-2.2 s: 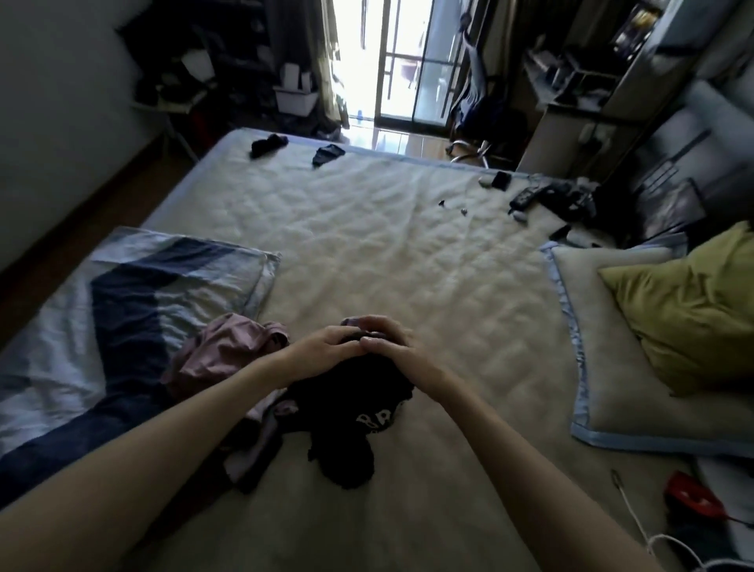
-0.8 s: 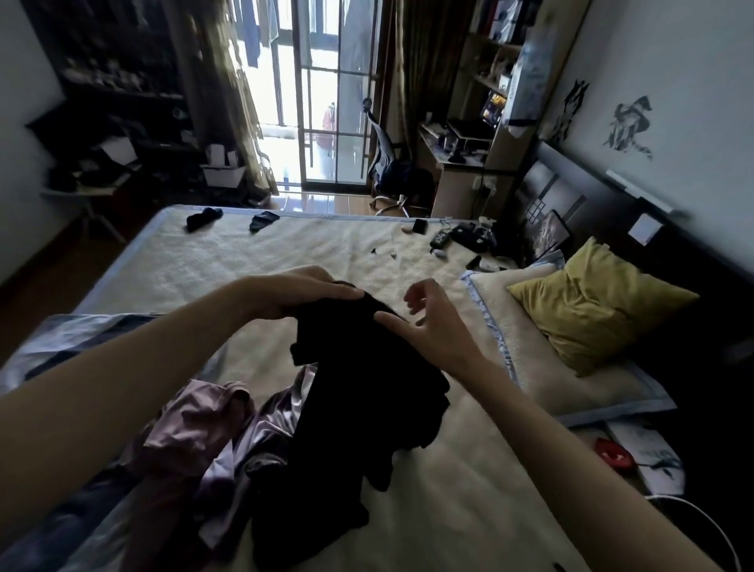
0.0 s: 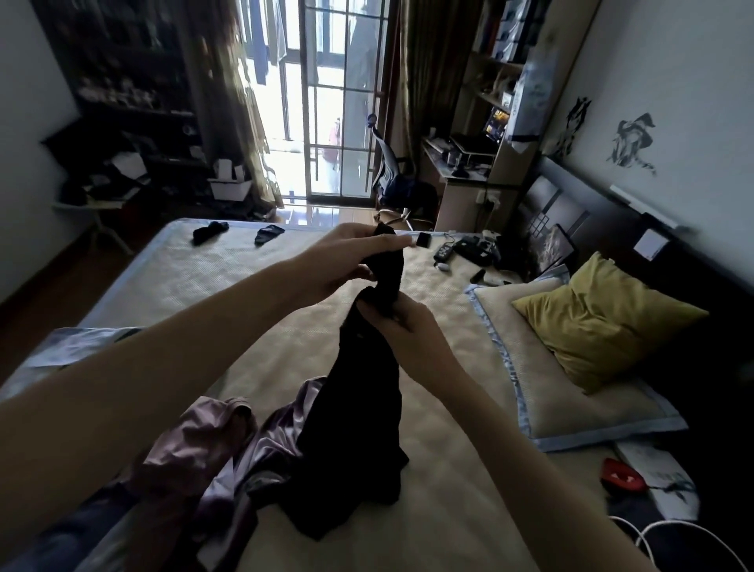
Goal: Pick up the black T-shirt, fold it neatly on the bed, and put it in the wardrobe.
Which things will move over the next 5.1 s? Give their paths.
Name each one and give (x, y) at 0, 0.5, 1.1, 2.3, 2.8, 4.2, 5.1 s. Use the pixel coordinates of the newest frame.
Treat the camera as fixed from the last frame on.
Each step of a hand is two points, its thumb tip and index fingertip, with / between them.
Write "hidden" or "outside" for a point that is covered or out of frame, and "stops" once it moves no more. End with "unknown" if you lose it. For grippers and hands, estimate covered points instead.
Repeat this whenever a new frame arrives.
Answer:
black Brooklyn T-shirt: (357, 407) (379, 421) (378, 428) (383, 426) (432, 411) (548, 498) outside
left hand: (410, 240)/(401, 259) (401, 364)/(404, 379) (441, 337)/(439, 335) (484, 307)/(462, 307) (374, 424)/(375, 425) (474, 457)/(465, 429) (413, 425)/(420, 420)
right hand: (366, 303)/(367, 323) (474, 317)/(451, 320) (399, 368)/(395, 331) (411, 344)/(413, 322) (454, 284)/(445, 278) (662, 390)/(652, 388) (683, 490)/(679, 485)

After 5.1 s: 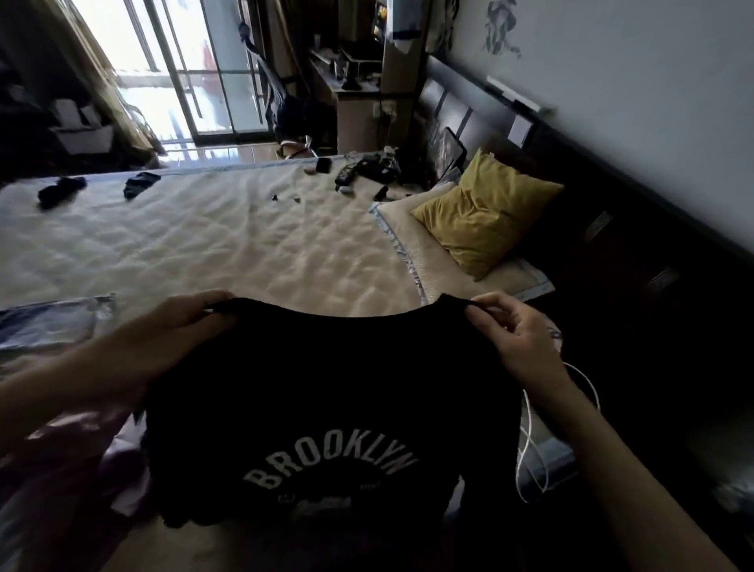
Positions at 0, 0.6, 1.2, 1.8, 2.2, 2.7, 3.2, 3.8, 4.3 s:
black Brooklyn T-shirt: (336, 442) (333, 351) (320, 361) (319, 369) (320, 370) (324, 378) (320, 380) (322, 382) (319, 392)
left hand: (234, 317)/(247, 312) (274, 270)/(287, 261) (287, 295)/(286, 297) (287, 301)/(283, 286) (308, 339)/(317, 322) (362, 356)/(365, 335) (384, 356)/(385, 337) (390, 376)/(389, 354) (374, 392)/(377, 369)
right hand: (467, 312)/(465, 309) (384, 263)/(385, 265) (358, 292)/(360, 294) (359, 294)/(369, 290) (371, 309)/(378, 316) (416, 321)/(420, 321) (434, 339)/(446, 350) (422, 369)/(426, 371) (445, 380)/(452, 384)

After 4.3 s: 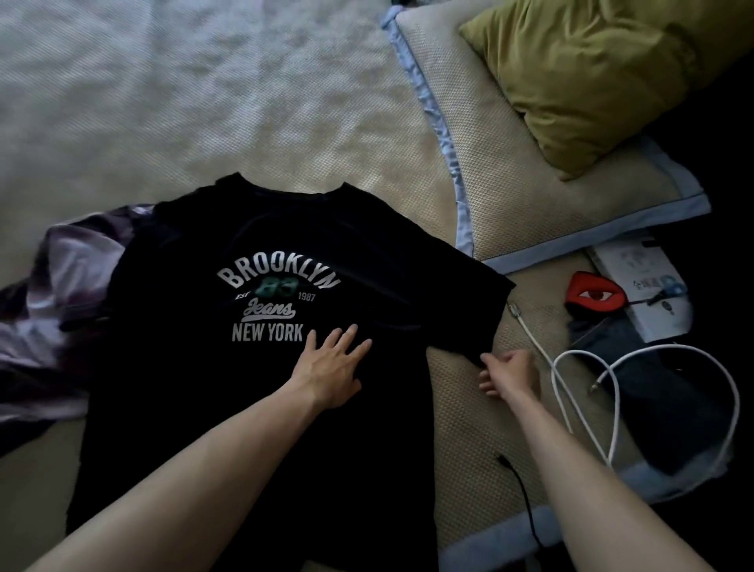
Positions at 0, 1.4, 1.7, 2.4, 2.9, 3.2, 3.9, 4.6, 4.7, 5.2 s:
black Brooklyn T-shirt: (265, 366) (281, 392) (277, 402) (270, 399) (261, 388) (255, 374) (260, 380) (252, 382) (259, 381) (310, 373)
left hand: (360, 378)/(369, 334) outside outside (125, 359)/(104, 364) (117, 284)/(119, 276) (32, 247)/(36, 242) outside (107, 239)/(116, 211) (142, 257)/(166, 220) (294, 228)/(296, 226)
right hand: (484, 356)/(495, 362) outside outside (306, 436)/(328, 463) (175, 301)/(176, 299) (108, 279)/(113, 268) (91, 310)/(100, 299) (162, 249)/(152, 243) (178, 241)/(166, 238) (309, 214)/(304, 220)

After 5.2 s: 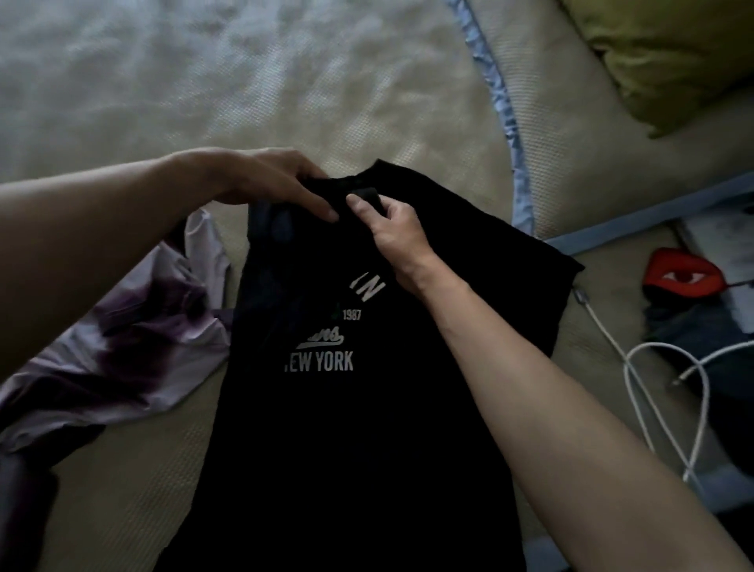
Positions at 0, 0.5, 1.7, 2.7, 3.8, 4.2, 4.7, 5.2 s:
black Brooklyn T-shirt: (359, 383) (403, 361) (409, 340) (412, 350) (415, 377) (413, 357) (412, 355) (412, 388)
left hand: (333, 221)/(335, 217) (431, 214)/(407, 216) (405, 160)/(403, 156) (402, 197)/(401, 167) (489, 323)/(474, 319) (505, 251)/(493, 246) (480, 262)/(473, 246) (435, 356)/(421, 360)
right hand: (350, 201)/(344, 208) (526, 246)/(516, 244) (574, 261)/(566, 270) (543, 297)/(552, 289) (575, 288)/(570, 301) (576, 262)/(581, 264) (587, 260)/(590, 259) (520, 330)/(525, 351)

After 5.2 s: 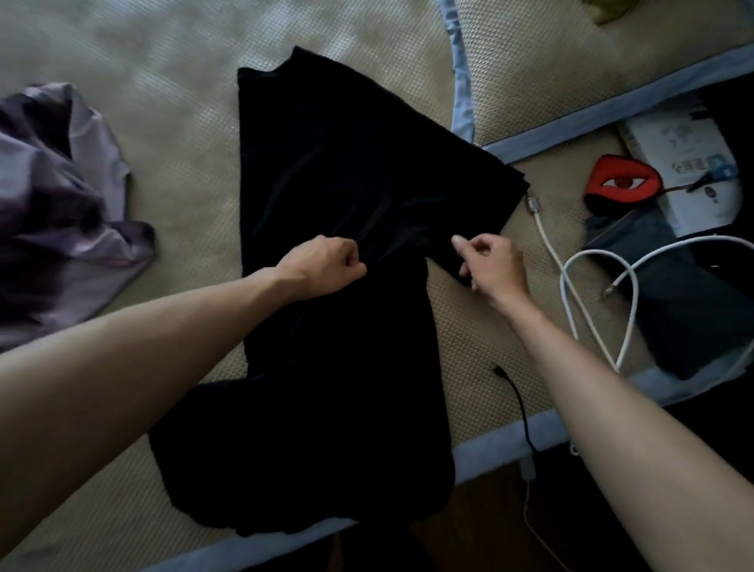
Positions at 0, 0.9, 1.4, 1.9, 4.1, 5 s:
black Brooklyn T-shirt: (342, 301) (322, 332) (322, 342) (343, 315) (339, 259) (335, 280)
left hand: (363, 266)/(350, 272) (264, 455)/(247, 443) (377, 568)/(368, 563) (424, 563)/(412, 532) (403, 188)/(395, 150) (262, 123)/(237, 122)
right hand: (454, 238)/(460, 261) (300, 363)/(301, 376) (357, 443)/(357, 428) (433, 468)/(426, 453) (480, 181)/(471, 172) (386, 145)/(397, 156)

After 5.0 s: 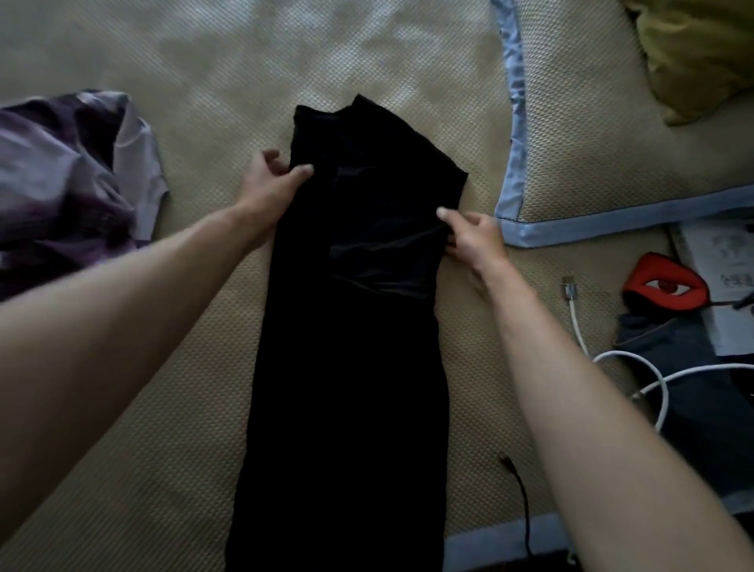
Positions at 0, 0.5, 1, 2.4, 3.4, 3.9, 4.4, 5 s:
black Brooklyn T-shirt: (353, 336) (358, 277) (349, 354) (348, 351) (349, 339) (343, 363) hidden hidden
left hand: (310, 167)/(284, 159) (322, 51)/(322, 51) (242, 431)/(296, 381) (315, 379)/(327, 330) (334, 341)/(342, 299) (300, 350)/(281, 323) unknown
right hand: (432, 210)/(441, 221) (425, 120)/(438, 111) (441, 399)/(418, 357) (341, 388)/(355, 336) (343, 334)/(359, 295) (363, 359)/(405, 337) unknown

